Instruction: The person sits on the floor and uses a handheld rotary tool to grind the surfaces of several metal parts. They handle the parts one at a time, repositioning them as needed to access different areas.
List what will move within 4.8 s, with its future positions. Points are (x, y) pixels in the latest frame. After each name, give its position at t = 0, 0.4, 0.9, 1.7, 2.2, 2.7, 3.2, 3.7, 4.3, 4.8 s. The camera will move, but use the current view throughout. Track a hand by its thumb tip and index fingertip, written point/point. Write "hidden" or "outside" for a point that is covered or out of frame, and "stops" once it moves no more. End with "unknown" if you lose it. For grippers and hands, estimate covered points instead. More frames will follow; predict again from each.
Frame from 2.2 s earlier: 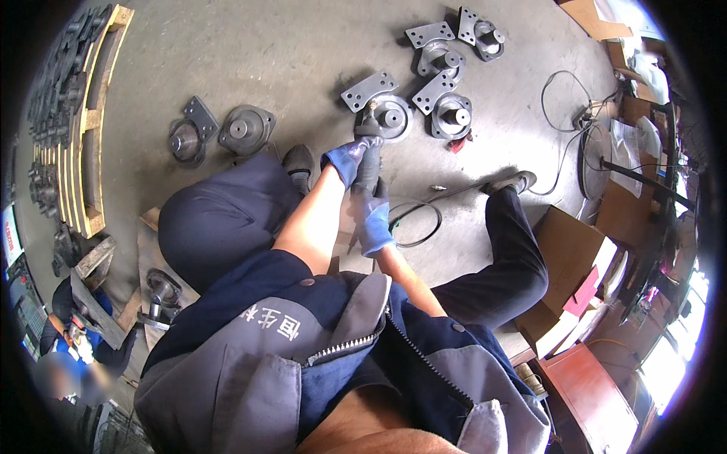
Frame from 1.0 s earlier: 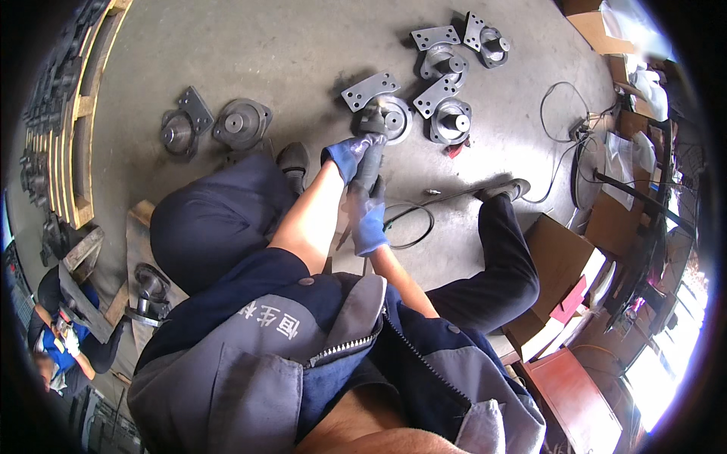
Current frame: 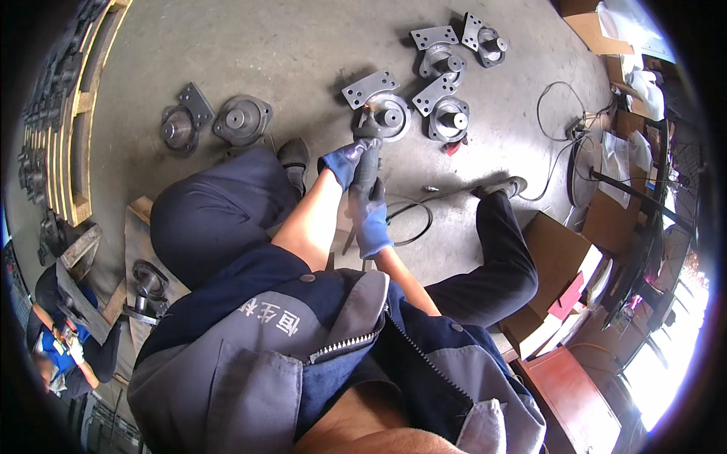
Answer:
gray handheld rotary grinder: (365, 170) (368, 170) (363, 174) (346, 169) (335, 162) (335, 155) (370, 149) (422, 199) (452, 205) (440, 154)
metal flange part with drilled plate: (379, 109) (379, 109) (379, 109) (379, 109) (379, 109) (376, 71) (372, 50) stops
left hand: (370, 139)/(380, 146) (372, 135)/(382, 140) (366, 138)/(378, 141) (347, 137)/(357, 145) (334, 131)/(340, 137) (335, 126)/(343, 130) (376, 124)/(382, 123) (442, 205)/(441, 190) (382, 88)/(368, 77) (384, 71)/(374, 65)
right hand: (355, 187)/(369, 177) (357, 182)/(373, 172) (355, 186)/(371, 174) (340, 201)/(356, 178) (382, 130)/(396, 122) (385, 81)/(383, 77) (386, 198)/(386, 170) (400, 220)/(401, 199) (454, 216)/(447, 198) (441, 164)/(430, 159)

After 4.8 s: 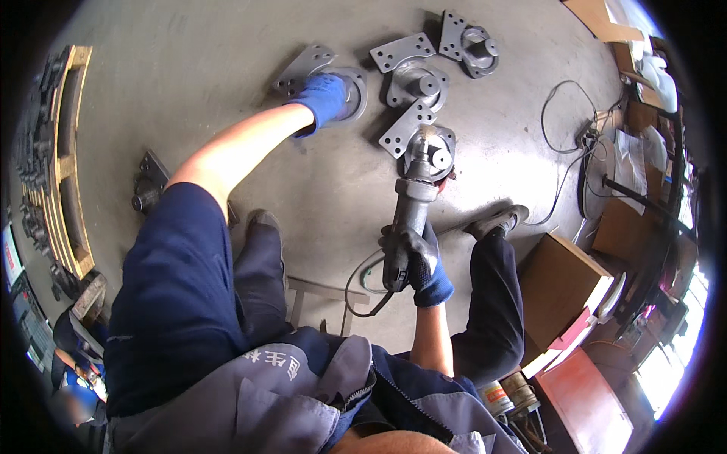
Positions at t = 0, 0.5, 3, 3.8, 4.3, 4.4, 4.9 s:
gray handheld rotary grinder: (410, 213) (352, 227) (342, 188) (347, 185) (340, 177) (332, 169) (372, 239)
metal flange part with drilled plate: (327, 84) (304, 131) (309, 130) (312, 130) (307, 131) (305, 131) (327, 154)
left hand: (345, 105)/(334, 97) (292, 152)/(288, 120) (298, 126)/(292, 124) (302, 138)/(297, 123) (299, 149)/(294, 123) (300, 149)/(297, 122) (315, 172)/(310, 163)
right hand: (408, 232)/(401, 217) (347, 241)/(353, 212) (337, 191)/(340, 186) (342, 186)/(347, 187) (336, 181)/(339, 180) (327, 169)/(330, 171) (367, 253)/(370, 241)

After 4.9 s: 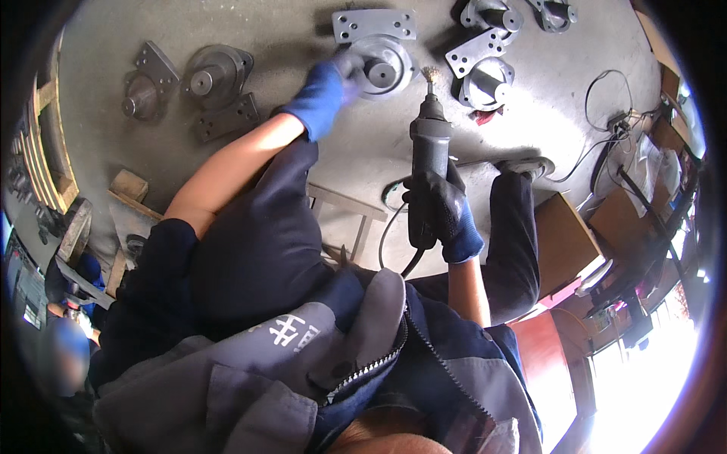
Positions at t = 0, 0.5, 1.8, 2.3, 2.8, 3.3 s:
gray handheld rotary grinder: (429, 159) (365, 161) (359, 143) (365, 136) (354, 141) (366, 124)
left hand: (358, 72)/(351, 61) (341, 46)/(331, 35) (345, 48)/(335, 37) (347, 49)/(339, 38) (347, 49)/(338, 37) (345, 47)/(337, 32)
right hand: (424, 173)/(424, 160) (357, 170)/(361, 158) (345, 146)/(354, 138) (374, 120)/(357, 127) (352, 133)/(347, 134) (354, 120)/(360, 118)

